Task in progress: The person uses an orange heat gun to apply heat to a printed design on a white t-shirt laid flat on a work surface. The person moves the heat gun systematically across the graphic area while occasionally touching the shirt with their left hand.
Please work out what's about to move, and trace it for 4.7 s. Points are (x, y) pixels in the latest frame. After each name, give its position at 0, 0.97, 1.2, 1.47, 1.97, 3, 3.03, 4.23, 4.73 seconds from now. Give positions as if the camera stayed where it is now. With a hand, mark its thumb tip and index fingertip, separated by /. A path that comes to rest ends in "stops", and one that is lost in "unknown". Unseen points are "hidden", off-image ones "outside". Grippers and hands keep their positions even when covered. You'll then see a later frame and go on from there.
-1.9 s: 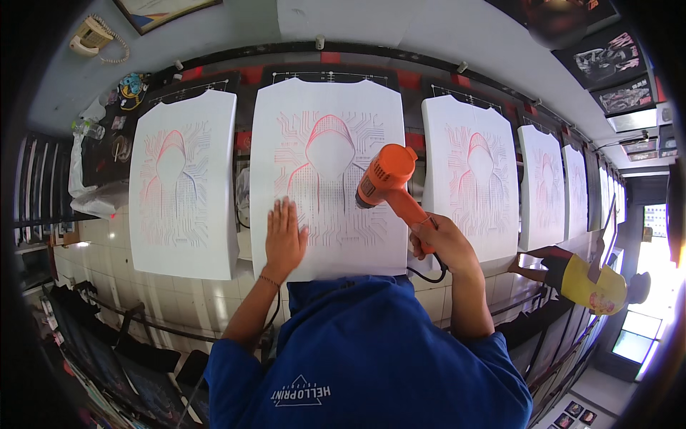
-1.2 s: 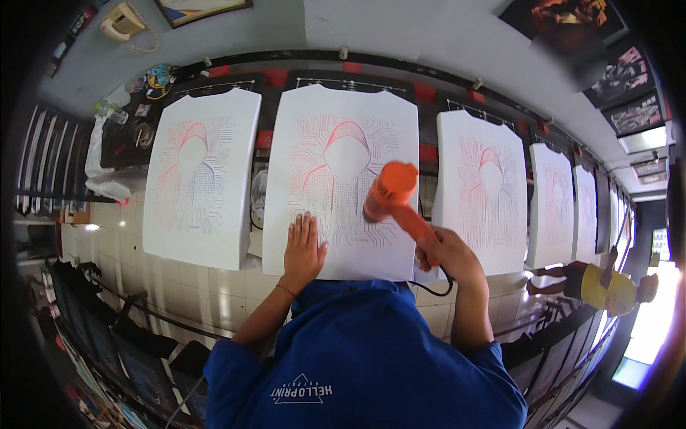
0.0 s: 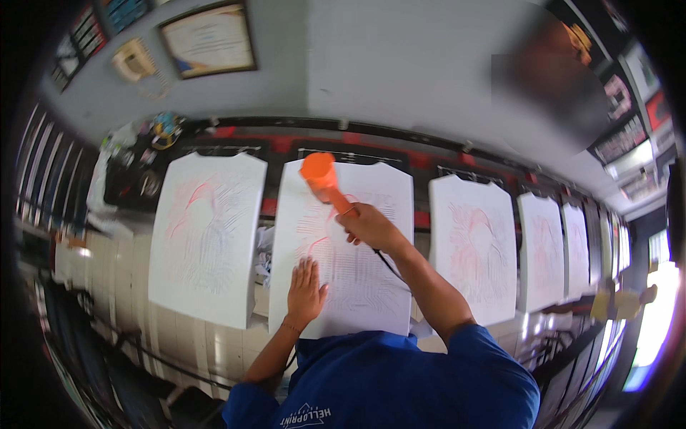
orange heat gun: (325, 184) (514, 238) (510, 201) (487, 189) (483, 189) (488, 204) (488, 202) (497, 198) (500, 193)
left hand: (326, 287)/(314, 263) (476, 334)/(472, 329) (486, 323)/(481, 318) (473, 310)/(470, 303) (425, 289)/(422, 282) (421, 260)/(413, 246) stops
right hand: (339, 216)/(344, 223) (524, 265)/(511, 269) (517, 223)/(505, 227) (494, 209)/(488, 217) (491, 214)/(488, 222) (499, 227)/(496, 234) (499, 225)/(496, 232) (506, 224)/(504, 229) (507, 216)/(504, 223)

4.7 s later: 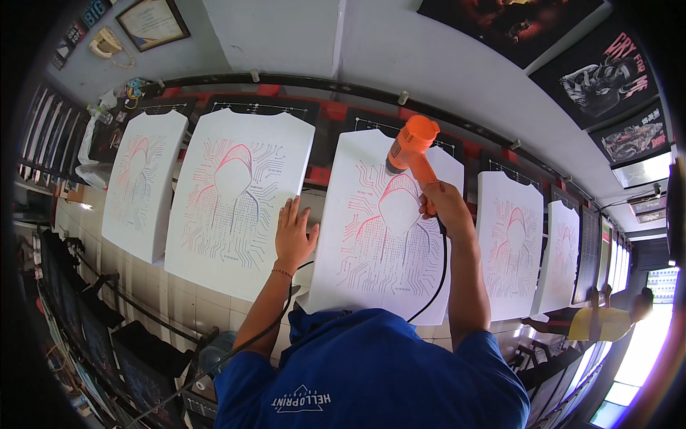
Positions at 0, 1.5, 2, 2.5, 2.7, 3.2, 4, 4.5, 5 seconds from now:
orange heat gun: (414, 151) (365, 184) (385, 189) (379, 205) (374, 205) (365, 223) (412, 172) (422, 160) (425, 162)
right hand: (421, 184)/(420, 195) (385, 220)/(388, 230) (402, 231)/(403, 237) (400, 244)/(400, 251) (390, 249)/(392, 255) (386, 267)/(388, 271) (425, 207)/(425, 218) (431, 196)/(428, 204) (435, 198)/(433, 206)

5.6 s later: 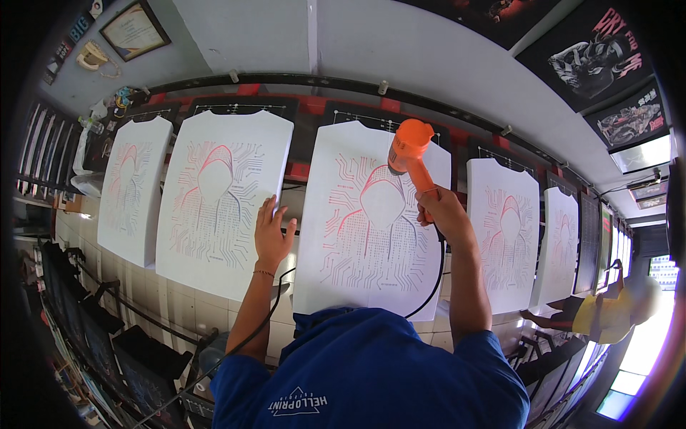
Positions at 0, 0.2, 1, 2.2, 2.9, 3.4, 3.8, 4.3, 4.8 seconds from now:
orange heat gun: (412, 153) (415, 158) (435, 184) (427, 151) (442, 154) (437, 195) (431, 203) (436, 213) (415, 166)
right hand: (420, 192)/(421, 201) (426, 196)/(426, 205) (444, 224)/(445, 230) (431, 187)/(429, 197) (443, 190)/(441, 197) (447, 236)/(446, 241) (442, 247)/(441, 250) (449, 255)/(446, 257) (426, 205)/(423, 214)

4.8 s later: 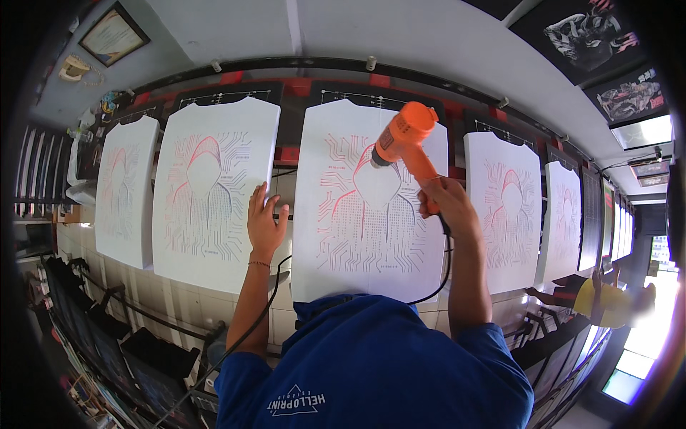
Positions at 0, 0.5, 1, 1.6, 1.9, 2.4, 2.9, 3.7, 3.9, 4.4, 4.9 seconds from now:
orange heat gun: (408, 142) (373, 174) (341, 184) (368, 182) (371, 188) (390, 194) (378, 204) (354, 231) (374, 212) (346, 233) (327, 227)
left hand: (285, 207)/(277, 199) (286, 208)/(279, 198) (286, 225)/(277, 210) (272, 253)/(249, 236) (255, 256)/(233, 247) (238, 261)/(217, 259) (236, 264)/(217, 260) (210, 257)/(194, 259) stops
right hand: (422, 182)/(420, 192) (392, 215)/(392, 222) (359, 231)/(361, 237) (386, 224)/(388, 233) (387, 231)/(387, 239) (399, 238)/(400, 246) (391, 248)/(391, 254) (381, 272)/(382, 274) (390, 262)/(392, 262) (377, 273)/(380, 276) (356, 272)/(361, 273)

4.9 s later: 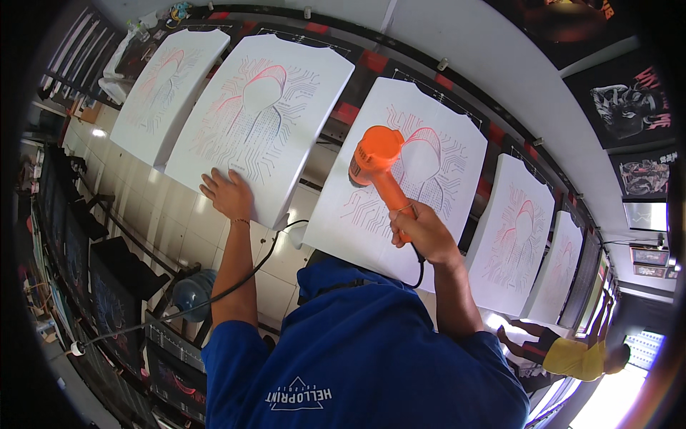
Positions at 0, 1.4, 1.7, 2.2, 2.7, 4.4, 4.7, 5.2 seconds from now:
orange heat gun: (379, 165) (378, 187) (380, 206) (398, 193) (400, 219) (437, 170) (427, 187) (442, 192)
left hand: (231, 173)/(212, 171) (231, 172)/(213, 171) (231, 172)/(213, 171) (230, 173)/(212, 171) (230, 173)/(212, 171) (366, 172)/(360, 146) (369, 173)/(363, 147) (366, 217)/(361, 189)
right hand: (393, 214)/(393, 221) (392, 239)/(391, 240) (399, 255)/(397, 255) (404, 244)/(403, 246) (419, 264)/(418, 265) (438, 215)/(432, 222) (439, 228)/(435, 236) (449, 235)/(445, 242)

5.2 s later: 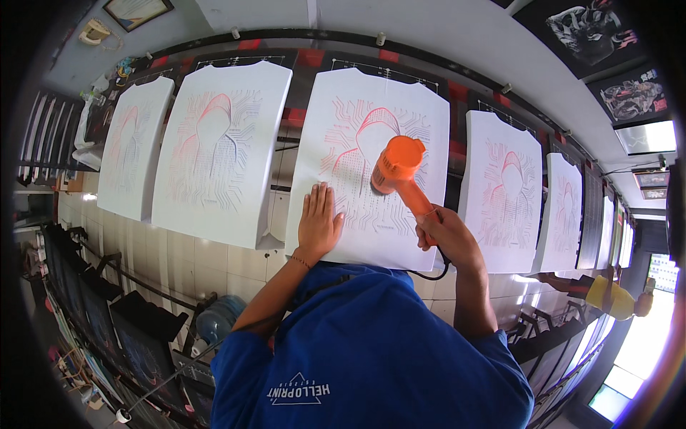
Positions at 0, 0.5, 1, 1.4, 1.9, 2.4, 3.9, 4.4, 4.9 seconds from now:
orange heat gun: (401, 174) (415, 153) (390, 209) (383, 218) (433, 167) (415, 170) (449, 146) (435, 120) (426, 92)
left hand: (341, 214)/(329, 188) (354, 244)/(340, 218) (328, 200)/(313, 177) (328, 167)/(317, 143) (341, 154)/(333, 129) unknown
right hand: (418, 217)/(418, 224) (427, 196)/(424, 202) (415, 252)/(412, 254) (399, 266)/(395, 261) (433, 215)/(431, 221) (429, 215)/(426, 221) (451, 186)/(447, 194) (441, 157)/(439, 168) (434, 123)/(431, 135)

